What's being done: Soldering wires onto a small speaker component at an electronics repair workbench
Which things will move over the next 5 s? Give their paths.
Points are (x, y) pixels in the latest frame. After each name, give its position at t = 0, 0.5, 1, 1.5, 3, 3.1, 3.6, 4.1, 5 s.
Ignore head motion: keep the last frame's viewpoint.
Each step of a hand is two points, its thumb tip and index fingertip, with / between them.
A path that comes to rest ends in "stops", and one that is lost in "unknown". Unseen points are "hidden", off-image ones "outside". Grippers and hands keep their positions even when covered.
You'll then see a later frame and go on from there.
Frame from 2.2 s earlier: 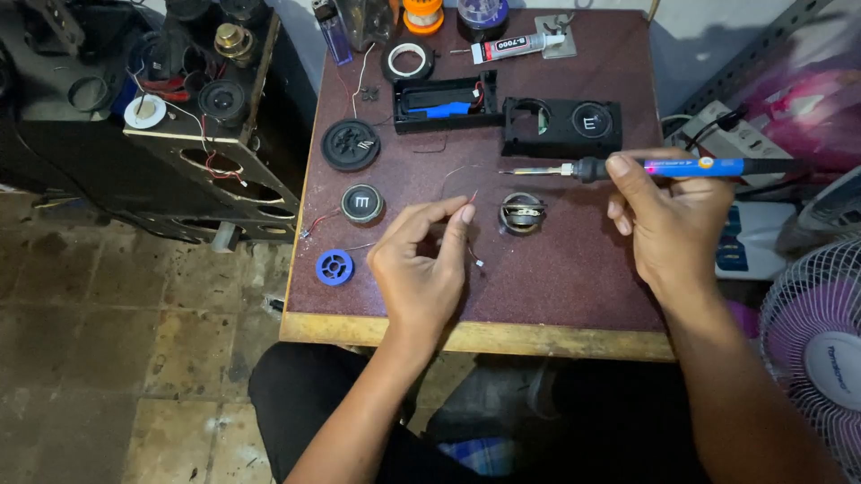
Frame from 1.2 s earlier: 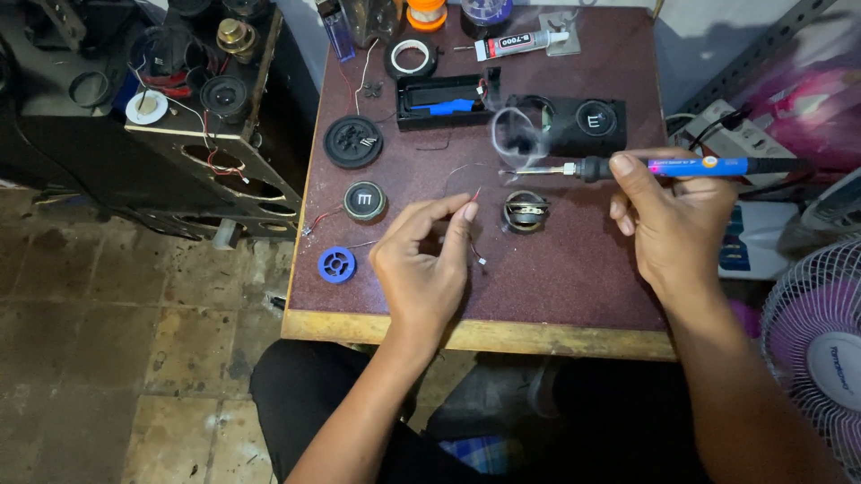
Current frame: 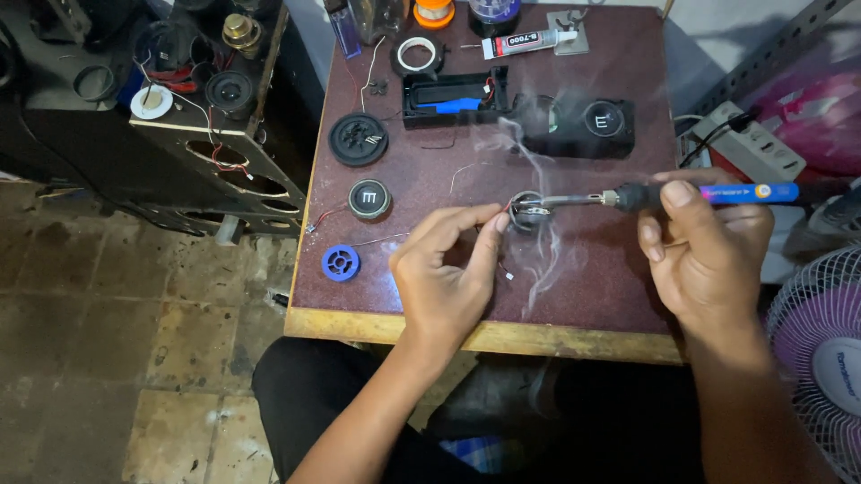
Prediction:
right hand: (670, 187)/(666, 191) (655, 191)/(658, 188) (652, 191)/(651, 188) (654, 192)/(655, 187) (648, 191)/(649, 186) (649, 191)/(650, 186) (650, 199)/(656, 185) (660, 193)/(663, 185) (677, 171)/(686, 192)

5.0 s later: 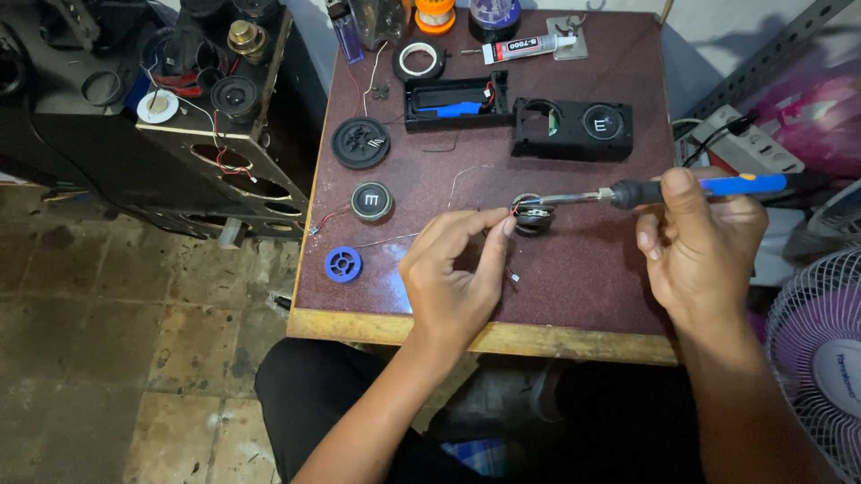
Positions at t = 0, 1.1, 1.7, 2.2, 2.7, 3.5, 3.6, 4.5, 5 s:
right hand: (675, 172)/(684, 194) (672, 178)/(671, 191) (675, 178)/(669, 190) (669, 179)/(663, 189) (667, 184)/(669, 189) (660, 194)/(665, 189) stops

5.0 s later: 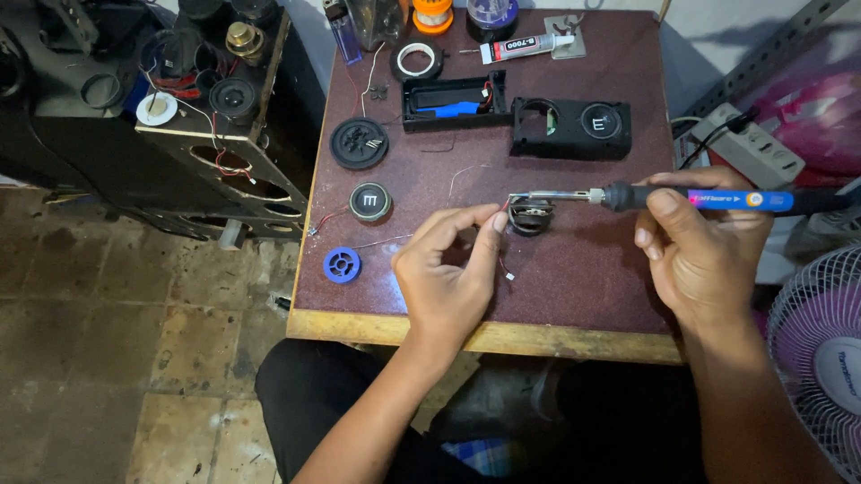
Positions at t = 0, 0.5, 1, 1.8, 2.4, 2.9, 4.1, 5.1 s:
blue soldering iron: (666, 198) (666, 198) (665, 197) (690, 192) (701, 193) (706, 197) (754, 139) (744, 149)
red and black wire with white connector: (499, 246) (499, 245) (499, 245) (501, 249) (499, 250) (514, 249) (500, 248) (472, 253)
left hand: (499, 216)/(500, 213) (499, 215)/(499, 212) (499, 216)/(500, 213) (500, 222)/(498, 214) (512, 224)/(513, 219) (522, 226)/(520, 218) (501, 233)/(501, 231) (389, 140)/(387, 142)
right hand: (654, 196)/(660, 187) (657, 195)/(663, 188) (655, 194)/(661, 186) (690, 184)/(695, 185) (701, 185)/(707, 189) (706, 192)/(715, 192) (793, 110)/(758, 155) (787, 124)/(748, 169)

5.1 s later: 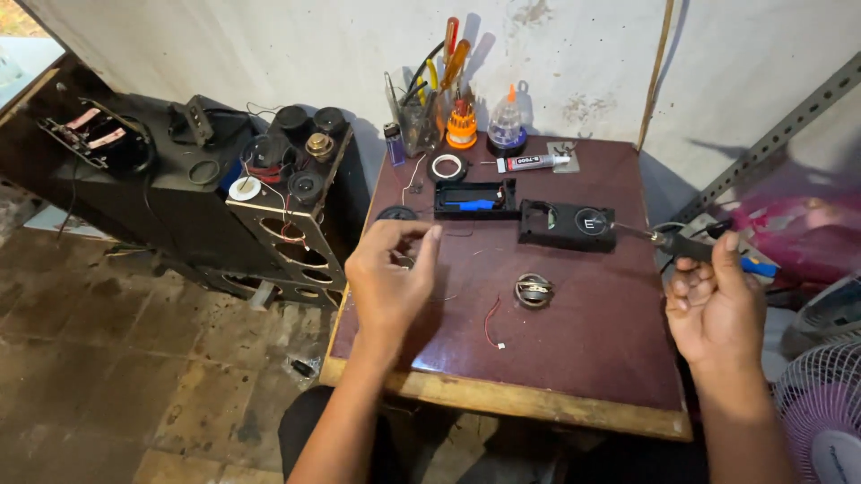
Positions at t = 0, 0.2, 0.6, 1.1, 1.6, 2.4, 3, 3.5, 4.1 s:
steel wool ball: hidden hidden hidden hidden (427, 77) (412, 64) (411, 76) (411, 77) (403, 50)
left hand: (431, 226)/(430, 227) (389, 160)/(387, 158) (390, 76)/(410, 78) (399, 82)/(398, 84) (406, 70)/(388, 70) (404, 34)/(399, 41) (404, 68)/(412, 52) (402, 91)/(398, 75) (413, 63)/(389, 35)

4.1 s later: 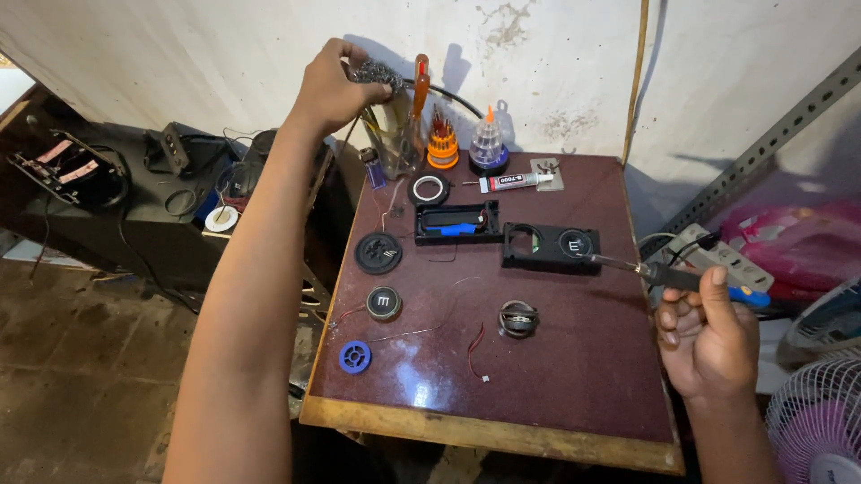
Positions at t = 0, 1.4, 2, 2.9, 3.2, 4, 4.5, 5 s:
blue soldering iron: (685, 280) (686, 281) (685, 281) (666, 311) (656, 307) (682, 306) (656, 311) (679, 306)
steel wool ball: (377, 78) (361, 68) (323, 20) (525, 297) (522, 299) (510, 293) (522, 306) (513, 298)
left hand: (387, 91)/(362, 63) (377, 75)/(356, 57) (348, 33)/(313, 13) (498, 300)/(520, 277) (494, 300)/(519, 281) (471, 291)/(507, 279) (475, 311)/(523, 292) (476, 302)/(510, 285)
right hand: (718, 269)/(691, 303) (716, 270)/(691, 308) (713, 271)/(690, 306) (682, 305)/(658, 304) (675, 301)/(652, 298) (719, 300)/(687, 303) (676, 306)/(653, 302) (712, 299)/(679, 299)

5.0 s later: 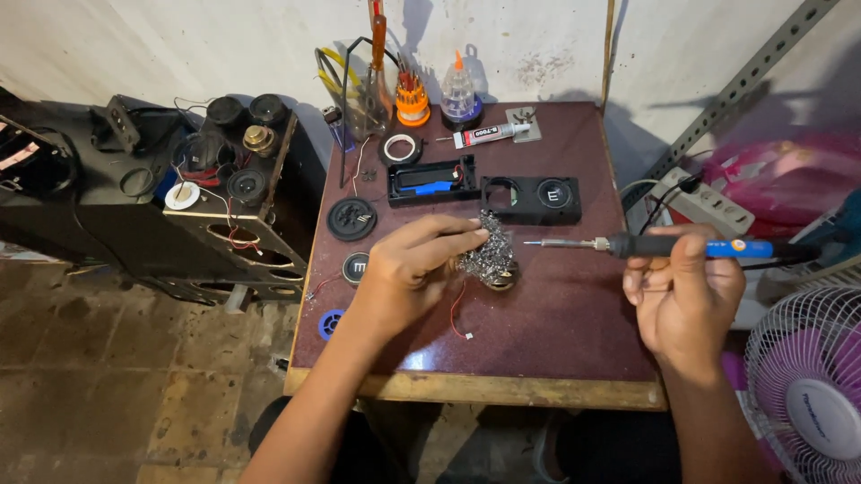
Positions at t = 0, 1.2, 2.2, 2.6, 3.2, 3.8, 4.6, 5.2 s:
blue soldering iron: (659, 246) (654, 246) (665, 248) (641, 254) (661, 247) stops
left hand: (452, 260)/(484, 238) (460, 261)/(484, 241) (492, 265)/(489, 219) (496, 276)/(505, 232) (468, 257)/(486, 230) (458, 257)/(493, 237) stops
right hand: (692, 236)/(659, 240) (686, 237)/(656, 242) (693, 240)/(667, 240) (654, 249)/(638, 244) (693, 241)/(663, 242) (684, 240)/(656, 243) stops

